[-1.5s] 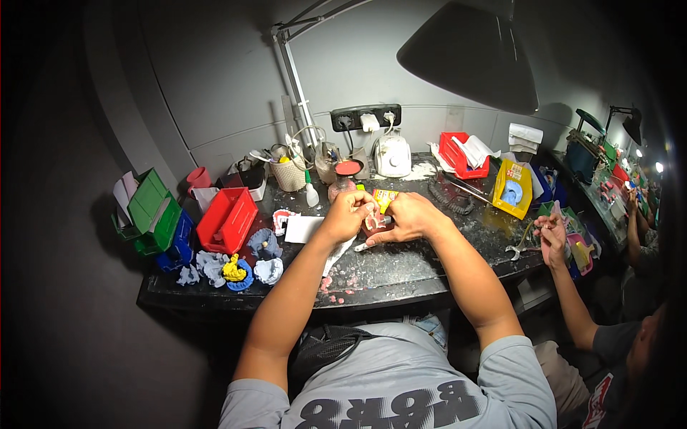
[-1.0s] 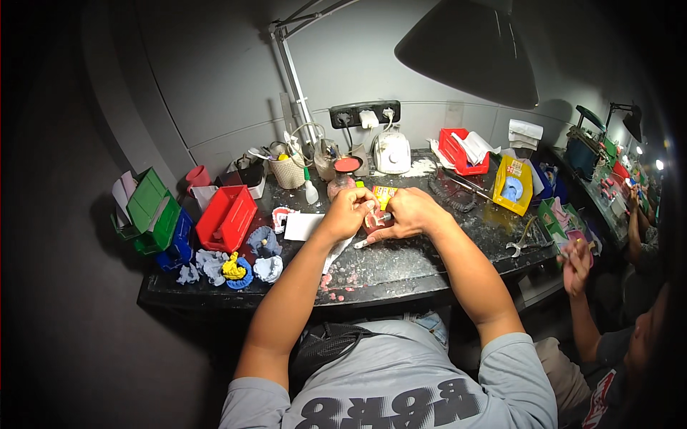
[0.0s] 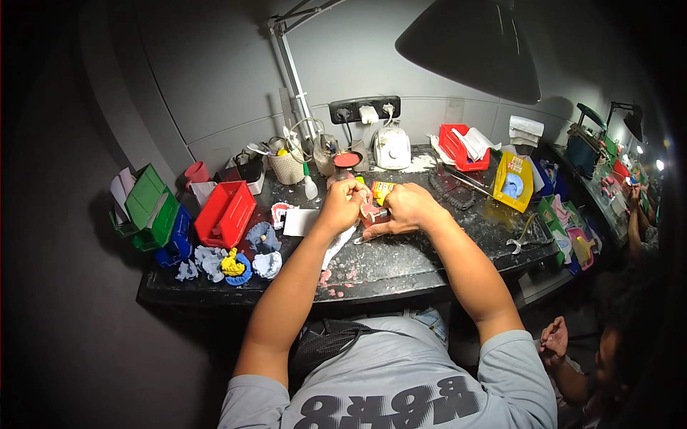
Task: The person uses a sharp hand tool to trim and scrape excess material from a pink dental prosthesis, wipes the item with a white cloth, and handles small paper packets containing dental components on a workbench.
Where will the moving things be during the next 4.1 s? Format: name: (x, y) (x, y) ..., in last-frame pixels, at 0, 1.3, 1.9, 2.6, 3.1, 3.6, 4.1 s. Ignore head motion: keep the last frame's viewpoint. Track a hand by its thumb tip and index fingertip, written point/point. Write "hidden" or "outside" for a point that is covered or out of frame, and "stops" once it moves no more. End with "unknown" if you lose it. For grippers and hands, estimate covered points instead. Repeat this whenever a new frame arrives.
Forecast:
pink dental prosthesis: (367, 210) (366, 210) (366, 209) (360, 200) (356, 194) (363, 200) (363, 200)
right hand: (372, 238)/(404, 215) (373, 234)/(403, 213) (370, 237)/(402, 215) (369, 229)/(359, 193) (371, 216)/(390, 197) (368, 224)/(400, 209) (366, 226)/(400, 209)

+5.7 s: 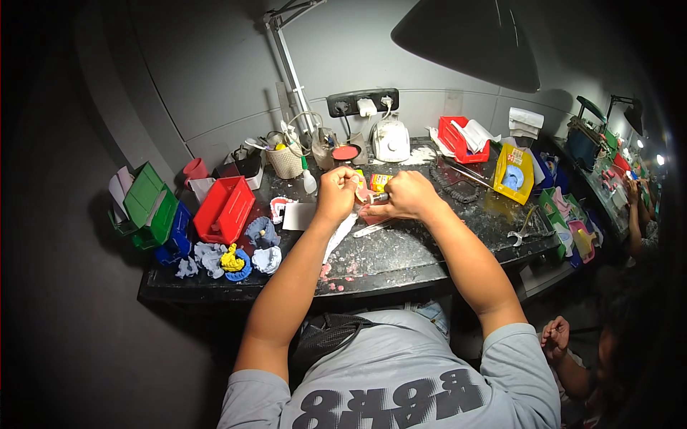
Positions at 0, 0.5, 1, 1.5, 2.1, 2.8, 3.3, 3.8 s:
left hand: (358, 177)/(362, 180) (358, 176)/(362, 177) (359, 175)/(362, 177) (355, 174)/(360, 176) (345, 166)/(352, 169) (352, 172)/(358, 174) (361, 177)/(365, 178) (361, 176)/(365, 177)
right hand: (368, 216)/(402, 200) (368, 215)/(402, 199) (368, 216)/(401, 199) (366, 216)/(398, 200) (375, 206)/(377, 168) (370, 209)/(392, 193) (365, 218)/(398, 200) (365, 218)/(399, 201)

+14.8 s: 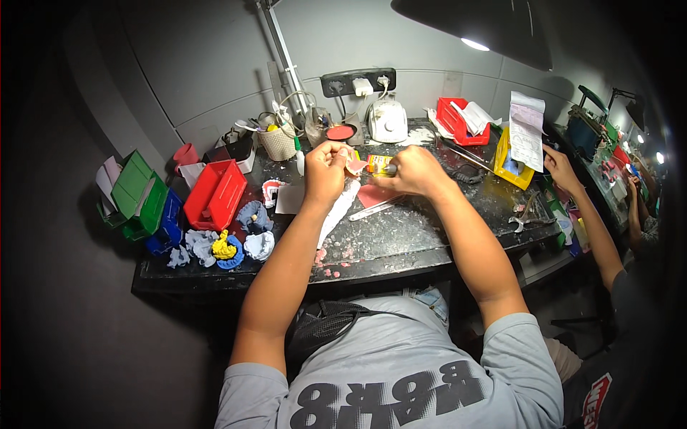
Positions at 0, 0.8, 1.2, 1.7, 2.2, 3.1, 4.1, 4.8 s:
pink dental prosthesis: (354, 164) (351, 174) (353, 178) (354, 177) (355, 174) (349, 171) (349, 169) (342, 165)
black rotary handpiece: (392, 168) (407, 160) (406, 161) (407, 161) (407, 160) (406, 162) (407, 162) (418, 154)
left hand: (345, 150)/(352, 152) (328, 159)/(334, 154) (336, 163)/(341, 160) (338, 159)/(344, 156) (338, 154)/(345, 152) (331, 150)/(339, 150) (333, 151)/(341, 149) (326, 144)/(338, 147)
right hand: (377, 184)/(405, 175) (392, 173)/(414, 169) (393, 172)/(414, 170) (395, 171)/(414, 170) (394, 170)/(412, 169) (398, 170)/(412, 170) (400, 171)/(412, 168) (405, 162)/(419, 163)

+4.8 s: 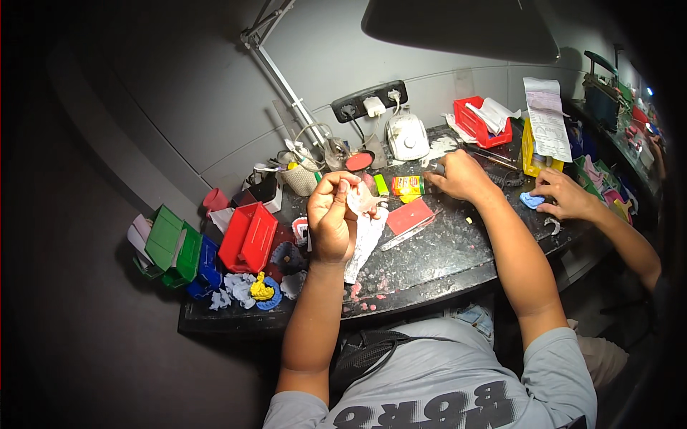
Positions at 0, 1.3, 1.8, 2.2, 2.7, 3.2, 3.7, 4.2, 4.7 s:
pink dental prosthesis: (363, 199) (362, 192) (361, 190) (375, 182) (367, 188) (371, 190) (351, 192) (332, 193) hidden
black rotary handpiece: (441, 169) (446, 169) (467, 179) stops
green plastic bin with papers: hidden hidden hidden hidden hidden hidden hidden (532, 136) (549, 118)
left hand: (342, 180)/(355, 181) (343, 178)/(353, 178) (352, 180)/(355, 174) (373, 177)/(373, 170) (360, 175)/(362, 173) (360, 187)/(359, 180) (337, 190)/(335, 180) (352, 166)/(350, 159) (355, 161)/(351, 155)
right hand: (430, 178)/(445, 176) (435, 166)/(446, 161) (436, 134)/(430, 154) (480, 256)/(489, 213) (487, 322)/(491, 283) (565, 103)/(573, 104) (541, 127)/(540, 138) (539, 133)/(543, 137) (566, 118)/(567, 117)

